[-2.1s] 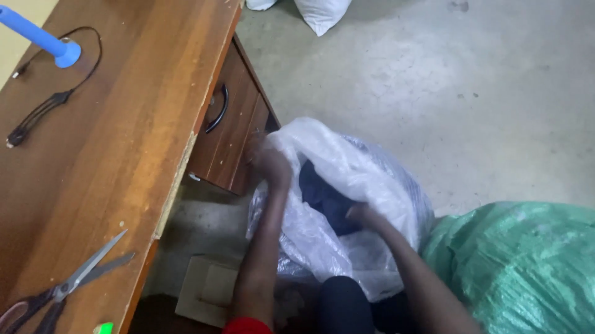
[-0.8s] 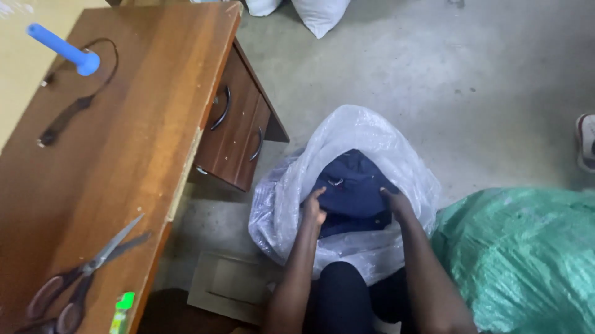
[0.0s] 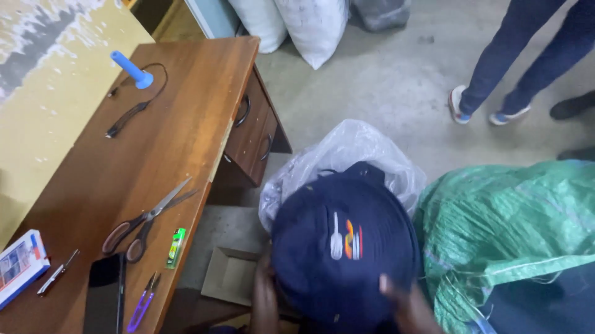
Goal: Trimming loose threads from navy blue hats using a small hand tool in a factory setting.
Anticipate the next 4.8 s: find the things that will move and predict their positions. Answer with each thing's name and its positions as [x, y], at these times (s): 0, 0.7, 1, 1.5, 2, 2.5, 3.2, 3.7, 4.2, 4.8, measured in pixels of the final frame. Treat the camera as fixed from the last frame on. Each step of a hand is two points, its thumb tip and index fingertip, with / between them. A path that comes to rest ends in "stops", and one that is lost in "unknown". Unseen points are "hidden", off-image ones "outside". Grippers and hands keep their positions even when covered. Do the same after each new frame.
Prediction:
translucent white plastic bag: [342, 167] [337, 200] [330, 197] stops
navy bucket hat with embroidered logos: [342, 243] [378, 310] outside outside outside [422, 307] [410, 329] [417, 327] stops
stack of navy bucket hats: [344, 260] [349, 311] [350, 327] stops
purple thread snips: [143, 303] [143, 303] [143, 303] [143, 303] [143, 303] [143, 303] [260, 323] outside outside outside
left hand: [282, 251]/[287, 250] [369, 245]/[370, 239] [396, 327]/[386, 319] [354, 328]/outside outside [205, 299]/[201, 285] outside outside outside outside

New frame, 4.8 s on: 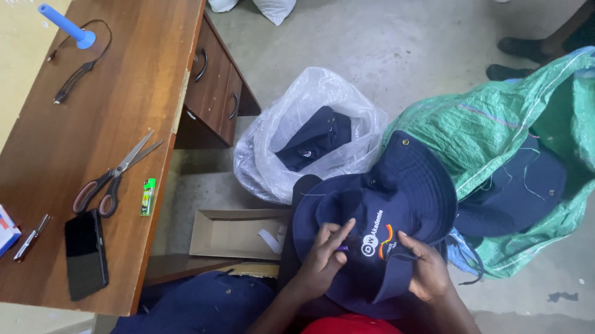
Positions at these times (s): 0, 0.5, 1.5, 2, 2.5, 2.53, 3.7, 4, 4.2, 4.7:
purple thread snips: [344, 249] [341, 247] [350, 250] [344, 247] [347, 249] [347, 248] [351, 252] stops
left hand: [347, 254]/[351, 226] [355, 257]/[355, 238] [355, 253]/[358, 237] [354, 253]/[358, 238] [352, 251]/[356, 240] [353, 251]/[356, 239] [358, 257]/[358, 239] stops
right hand: [399, 233]/[378, 233] [399, 235]/[379, 233] [397, 239]/[379, 238] [398, 238]/[379, 236] [395, 243]/[378, 238] [394, 243]/[377, 238] [396, 248]/[381, 246] stops

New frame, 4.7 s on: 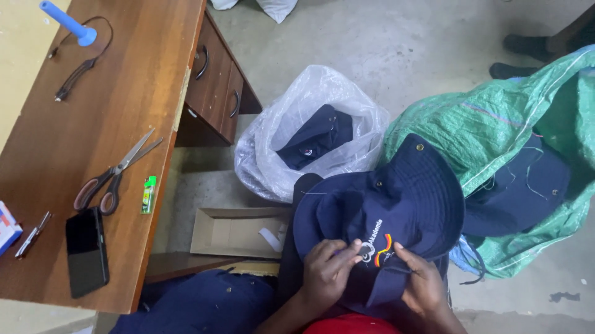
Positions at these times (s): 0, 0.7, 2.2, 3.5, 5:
right hand: [396, 246]/[380, 243] [399, 250]/[388, 244] [402, 248]/[383, 239] [407, 261]/[399, 249] [385, 255]/[383, 239]

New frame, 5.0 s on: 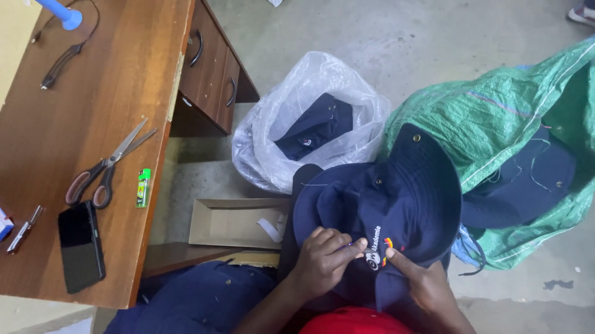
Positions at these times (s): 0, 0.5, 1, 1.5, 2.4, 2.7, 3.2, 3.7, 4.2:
purple thread snips: [354, 247] [366, 272] [366, 257] [352, 253] [357, 252] [359, 252] [365, 262] stops
left hand: [359, 248]/[365, 243] [372, 274]/[372, 251] [369, 259]/[362, 242] [364, 256]/[358, 242] [364, 255]/[360, 242] [364, 256]/[359, 243] [369, 264]/[361, 246] [374, 263]/[364, 243] [369, 263]/[360, 248]
right hand: [386, 250]/[384, 233] [402, 254]/[384, 235] [394, 255]/[388, 227] [400, 255]/[389, 235] [400, 259]/[397, 234] [397, 258]/[401, 234] [399, 252]/[386, 233] [396, 254]/[381, 243] [390, 246]/[370, 228]

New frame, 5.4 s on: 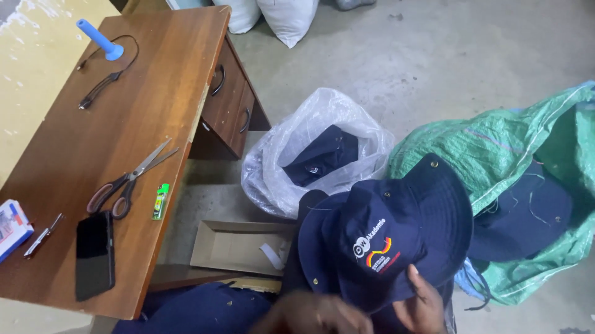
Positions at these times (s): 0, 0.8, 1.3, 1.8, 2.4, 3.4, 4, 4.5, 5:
navy bucket hat with embroidered logos: [398, 234] [404, 238] [352, 231] [372, 250] [379, 254] [371, 253] [358, 247] stops
purple thread snips: hidden hidden [314, 230] [364, 266] [360, 272] [339, 268] [356, 271] [350, 273] [359, 273]
left hand: [333, 313]/[340, 325] [358, 269]/[377, 258] [321, 227]/[322, 221] [364, 258]/[362, 233] [355, 275]/[356, 257] [358, 285]/[377, 278] [352, 275]/[364, 266] [352, 276]/[364, 266] [357, 272]/[364, 268]
right hand: [391, 294]/[410, 268] [437, 258]/[420, 243] [410, 268]/[367, 249] [408, 258]/[390, 248] [388, 273]/[386, 254] [387, 279]/[383, 264] [381, 262]/[378, 248] [379, 264]/[376, 253] [379, 267]/[376, 255]

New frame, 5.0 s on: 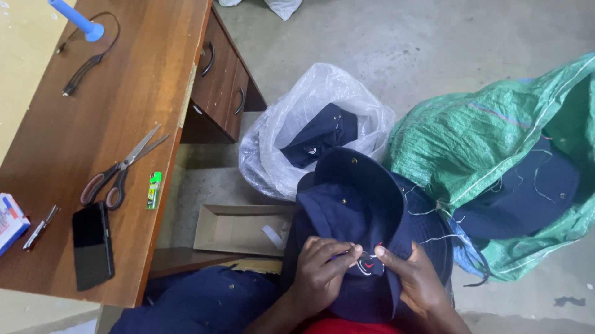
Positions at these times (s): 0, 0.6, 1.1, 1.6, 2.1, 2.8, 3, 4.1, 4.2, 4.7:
purple thread snips: [355, 257] [357, 256] [358, 256] [358, 259] [360, 258] [374, 273] [346, 245] [353, 255] stops
left hand: [353, 256]/[360, 252] [353, 253]/[363, 249] [356, 258]/[364, 251] [352, 259]/[364, 254] [353, 258]/[364, 251] [358, 270]/[363, 255] [344, 246]/[350, 232] [346, 261]/[355, 247] stops
right hand: [377, 249]/[374, 236] [379, 246]/[375, 234] [381, 248]/[378, 235] [379, 250]/[377, 240] [381, 251]/[378, 237] [386, 251]/[392, 231] [375, 254]/[370, 230] [373, 256]/[366, 239] stops

